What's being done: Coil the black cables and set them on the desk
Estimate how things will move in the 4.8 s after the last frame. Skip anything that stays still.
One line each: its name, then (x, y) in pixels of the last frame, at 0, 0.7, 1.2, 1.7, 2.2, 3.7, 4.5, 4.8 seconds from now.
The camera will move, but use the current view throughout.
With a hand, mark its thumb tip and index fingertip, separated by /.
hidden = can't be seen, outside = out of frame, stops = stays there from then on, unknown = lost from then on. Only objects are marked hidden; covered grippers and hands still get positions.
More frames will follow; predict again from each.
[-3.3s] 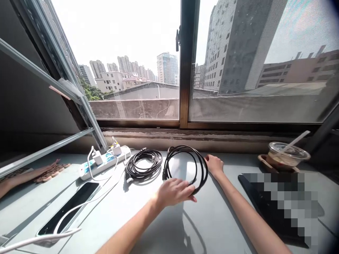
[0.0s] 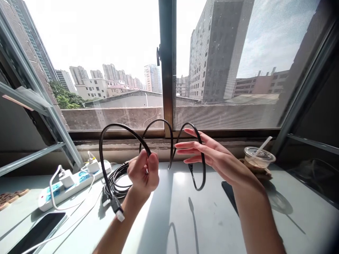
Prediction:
black HDMI cable: (156, 152) (179, 154) (191, 150) (179, 158) (187, 157) (172, 145) (180, 153) (180, 160)
right hand: (193, 141)/(184, 129) (186, 136)/(188, 125) (197, 138)/(193, 122) (192, 146)/(186, 135) (193, 140)/(188, 130) (189, 138)/(193, 115) (194, 134)/(191, 122) (191, 136)/(184, 131)

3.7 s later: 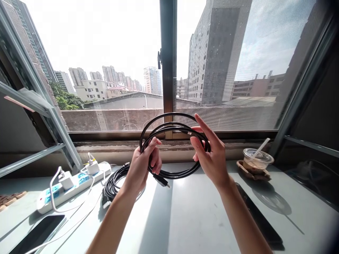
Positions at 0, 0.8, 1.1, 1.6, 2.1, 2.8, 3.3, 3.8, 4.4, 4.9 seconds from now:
black HDMI cable: (174, 146) (182, 153) (181, 161) (181, 164) (181, 164) (170, 161) (176, 166) (182, 168) (178, 169) (182, 172)
left hand: (159, 138)/(160, 146) (171, 143)/(171, 152) (167, 140)/(167, 154) (164, 141)/(169, 155) (174, 145)/(174, 152) (157, 147)/(158, 152) (155, 146)/(151, 165) (162, 141)/(156, 163) (159, 138)/(147, 160) (162, 142)/(156, 164)
right hand: (191, 139)/(195, 117) (196, 135)/(192, 123) (192, 137)/(186, 132) (191, 136)/(183, 134) (189, 136)/(186, 137) (178, 159)/(180, 157) (181, 170)/(185, 176) (182, 166)/(186, 170) (191, 147)/(182, 132) (185, 148)/(183, 143)

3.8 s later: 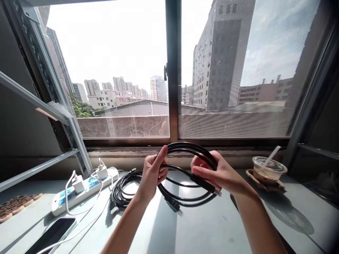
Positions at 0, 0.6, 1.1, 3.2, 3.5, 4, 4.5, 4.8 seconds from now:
black HDMI cable: hidden hidden hidden hidden hidden (192, 170) (178, 187) (179, 189)
left hand: (169, 148)/(163, 169) (166, 145)/(155, 166) (169, 149)/(163, 170) (185, 160)/(177, 171) (169, 148)/(172, 173) (182, 168)/(176, 179) (166, 181)/(165, 179) (174, 180)/(172, 176)
right hand: (188, 172)/(192, 177) (197, 154)/(188, 140) (190, 155)/(189, 150) unknown

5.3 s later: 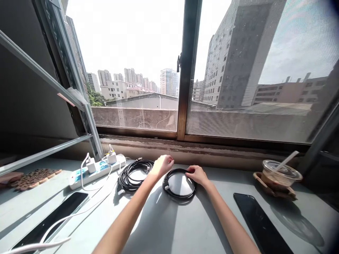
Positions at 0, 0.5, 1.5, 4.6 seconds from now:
black HDMI cable: (136, 176) (137, 174) (134, 150) (171, 155)
left hand: (173, 161)/(173, 162) (161, 167)/(159, 167) (133, 131)/(135, 138) (134, 129)/(129, 153)
right hand: (187, 174)/(186, 173) (185, 175)/(184, 172) (189, 168)/(187, 166) (268, 151)/(256, 179)

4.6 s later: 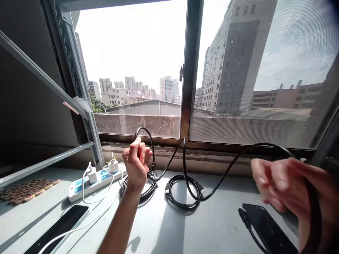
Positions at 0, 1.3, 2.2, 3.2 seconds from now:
black HDMI cable: (199, 169) (195, 169) (208, 179) (189, 158)
left hand: (143, 138)/(138, 163) (205, 181)/(205, 187) (207, 168)/(211, 172) (157, 152)/(169, 161)
right hand: (284, 160)/(273, 190) (204, 153)/(200, 144) (208, 158)/(201, 142) (208, 160)/(195, 144)

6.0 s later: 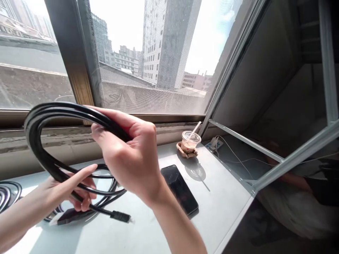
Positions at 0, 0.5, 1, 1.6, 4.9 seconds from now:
black HDMI cable: (79, 155) (88, 166) (63, 165) hidden (22, 223)
right hand: (92, 129)/(73, 110) (68, 150)/(40, 130) (111, 125)/(111, 117) (3, 120)/(36, 76) (33, 191)/(39, 154)

